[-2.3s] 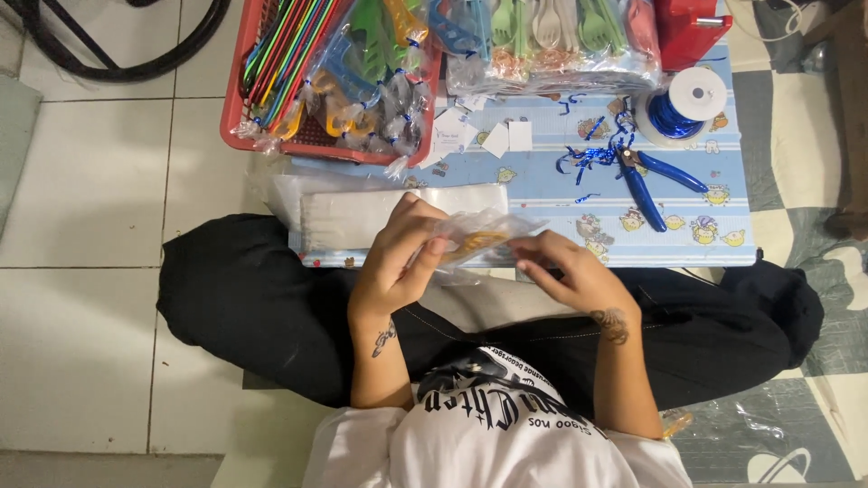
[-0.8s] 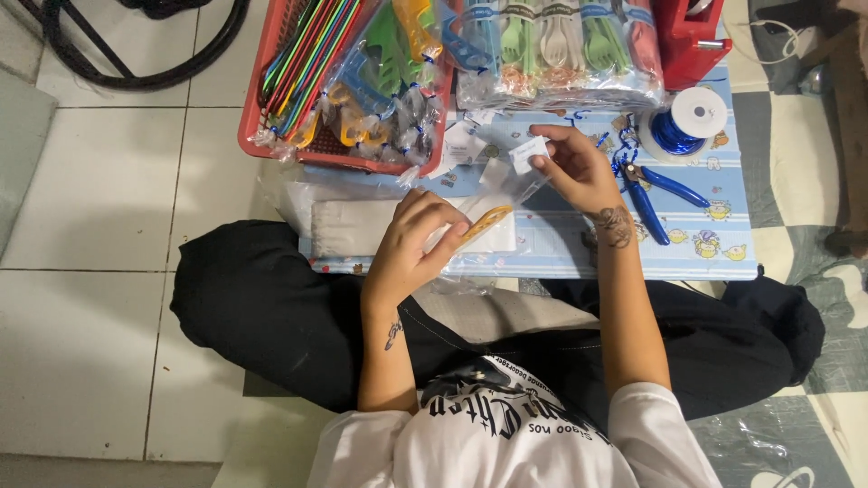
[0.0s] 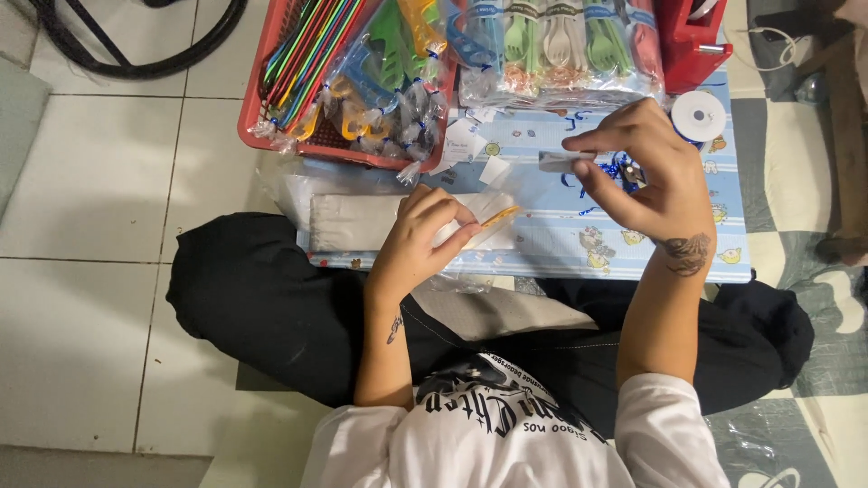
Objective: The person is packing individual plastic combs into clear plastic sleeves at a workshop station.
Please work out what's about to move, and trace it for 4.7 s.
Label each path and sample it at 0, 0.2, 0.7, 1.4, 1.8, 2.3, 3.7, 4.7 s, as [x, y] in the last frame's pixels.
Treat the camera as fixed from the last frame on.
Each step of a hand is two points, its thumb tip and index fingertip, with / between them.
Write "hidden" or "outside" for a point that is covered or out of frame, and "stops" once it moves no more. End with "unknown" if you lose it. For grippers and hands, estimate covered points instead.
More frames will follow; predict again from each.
yellow comb in clear plastic sleeve: [495, 220] [494, 217] [495, 215] [490, 222] [483, 228] [480, 228] [569, 236] [508, 253]
small white label card: [560, 160] [542, 169] [568, 171] [530, 190] [487, 202] [483, 207] hidden [510, 309]
left hand: [477, 226]/[467, 226] [477, 226]/[468, 225] [478, 228]/[469, 224] [471, 221]/[467, 224] [464, 219]/[467, 227] [459, 220]/[463, 224] [463, 245]/[476, 221] [479, 188]/[480, 177]
right hand: [580, 162]/[573, 145] [569, 177]/[554, 168] [595, 158]/[584, 154] [562, 196]/[544, 169] [532, 231]/[516, 196] [524, 220]/[510, 198] [652, 227]/[657, 210] [523, 204]/[523, 192]

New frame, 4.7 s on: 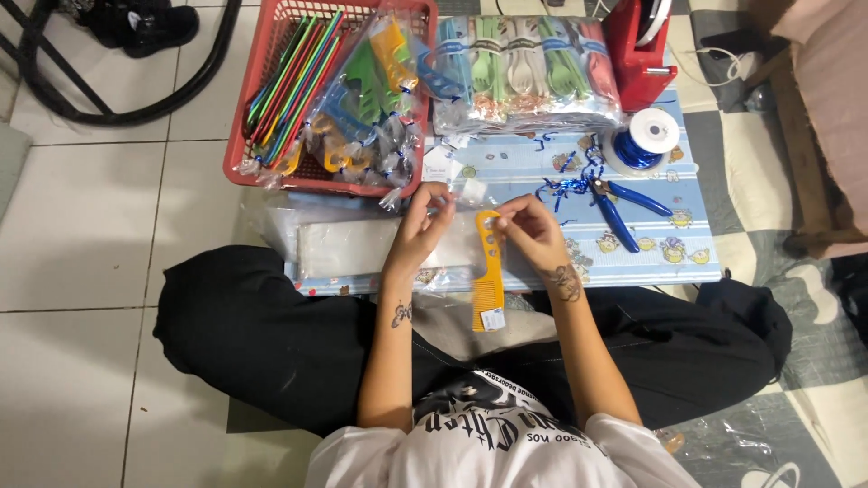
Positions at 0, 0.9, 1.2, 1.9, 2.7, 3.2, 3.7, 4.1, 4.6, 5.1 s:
yellow comb in clear plastic sleeve: [488, 268] [487, 275] [478, 272] [474, 279] [476, 275] [476, 274] [471, 276] [470, 283] [466, 280] [468, 277]
small white label card: [492, 320] [493, 328] [487, 323] [486, 325] [489, 322] [485, 320] [469, 325] [470, 332] [464, 330] [467, 319]
left hand: [455, 209]/[456, 199] [463, 213]/[461, 207] [462, 214]/[464, 205] [466, 222]/[458, 208] [465, 223]/[459, 225] [460, 223]/[464, 213] [467, 223]/[465, 216] [470, 223]/[468, 220] [469, 224]/[465, 218] [464, 227]/[463, 223]
right hand: [499, 222]/[498, 210] [499, 210]/[496, 210] [486, 209]/[484, 207] [478, 213]/[476, 213] [482, 216]/[485, 213] [482, 219]/[490, 201] [484, 217]/[483, 212] [478, 219]/[484, 213] [484, 223]/[490, 217] [486, 223]/[490, 211]

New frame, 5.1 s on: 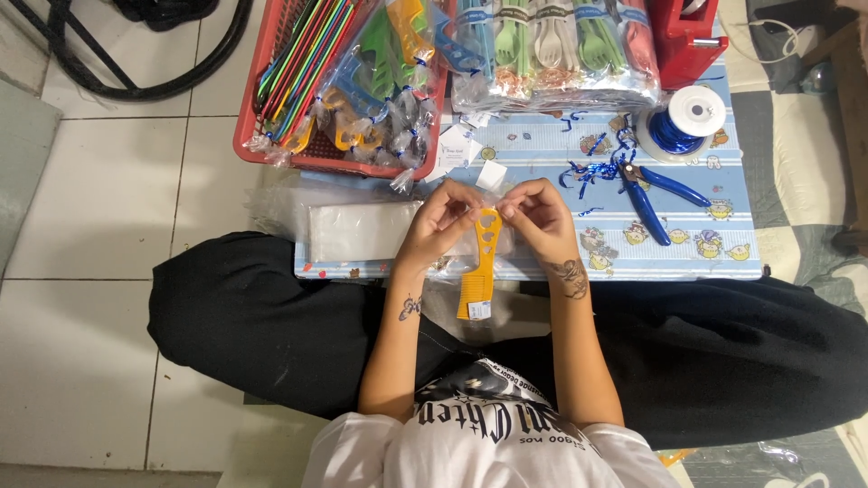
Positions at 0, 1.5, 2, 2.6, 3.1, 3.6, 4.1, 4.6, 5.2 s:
left hand: [480, 212]/[478, 207] [487, 226]/[483, 227] [490, 228]/[485, 225] [489, 226]/[479, 219] [488, 214]/[479, 215] [487, 223]/[479, 211] [489, 223]/[484, 218] [499, 231]/[494, 224] [501, 236]/[504, 231]
right hand: [504, 209]/[509, 196] [512, 226]/[520, 204] [505, 226]/[500, 215] [513, 224]/[523, 214] [498, 228]/[506, 218] [513, 224]/[529, 210] [504, 231]/[513, 215] [502, 222]/[506, 218] [518, 234]/[522, 206]

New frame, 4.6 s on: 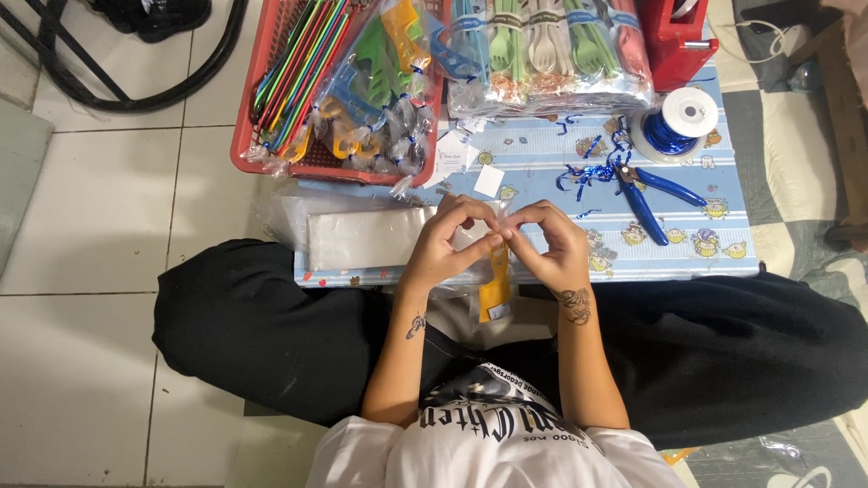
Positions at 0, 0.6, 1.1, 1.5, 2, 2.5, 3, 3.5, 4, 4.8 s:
yellow comb in clear plastic sleeve: [496, 281] [493, 281] [490, 308] [489, 306] [540, 328] [525, 332] [533, 318] [540, 286] [544, 279] [516, 287]
small white label card: [498, 312] [482, 315] [478, 342] [472, 336] hidden hidden hidden hidden hidden hidden
blue metallic twist tie: [591, 145] [591, 145] [591, 145] [591, 145] [591, 145] [591, 145] [582, 151] [573, 156] [543, 254] [538, 253]
left hand: [500, 237]/[495, 230] [503, 242]/[505, 237] [512, 265]/[511, 257] [513, 275]/[504, 276] [534, 306]/[523, 291] [521, 305]/[502, 299] [530, 288]/[514, 283] [527, 263]/[515, 257] stops
right hand: [503, 228]/[507, 224] [519, 239]/[523, 212] [517, 266]/[511, 269] [524, 271]/[517, 279] [530, 288]/[528, 293] [643, 256]/[622, 243] [602, 142]/[594, 135] [584, 173]/[582, 169] [562, 275]/[565, 271] [559, 263]/[557, 262]

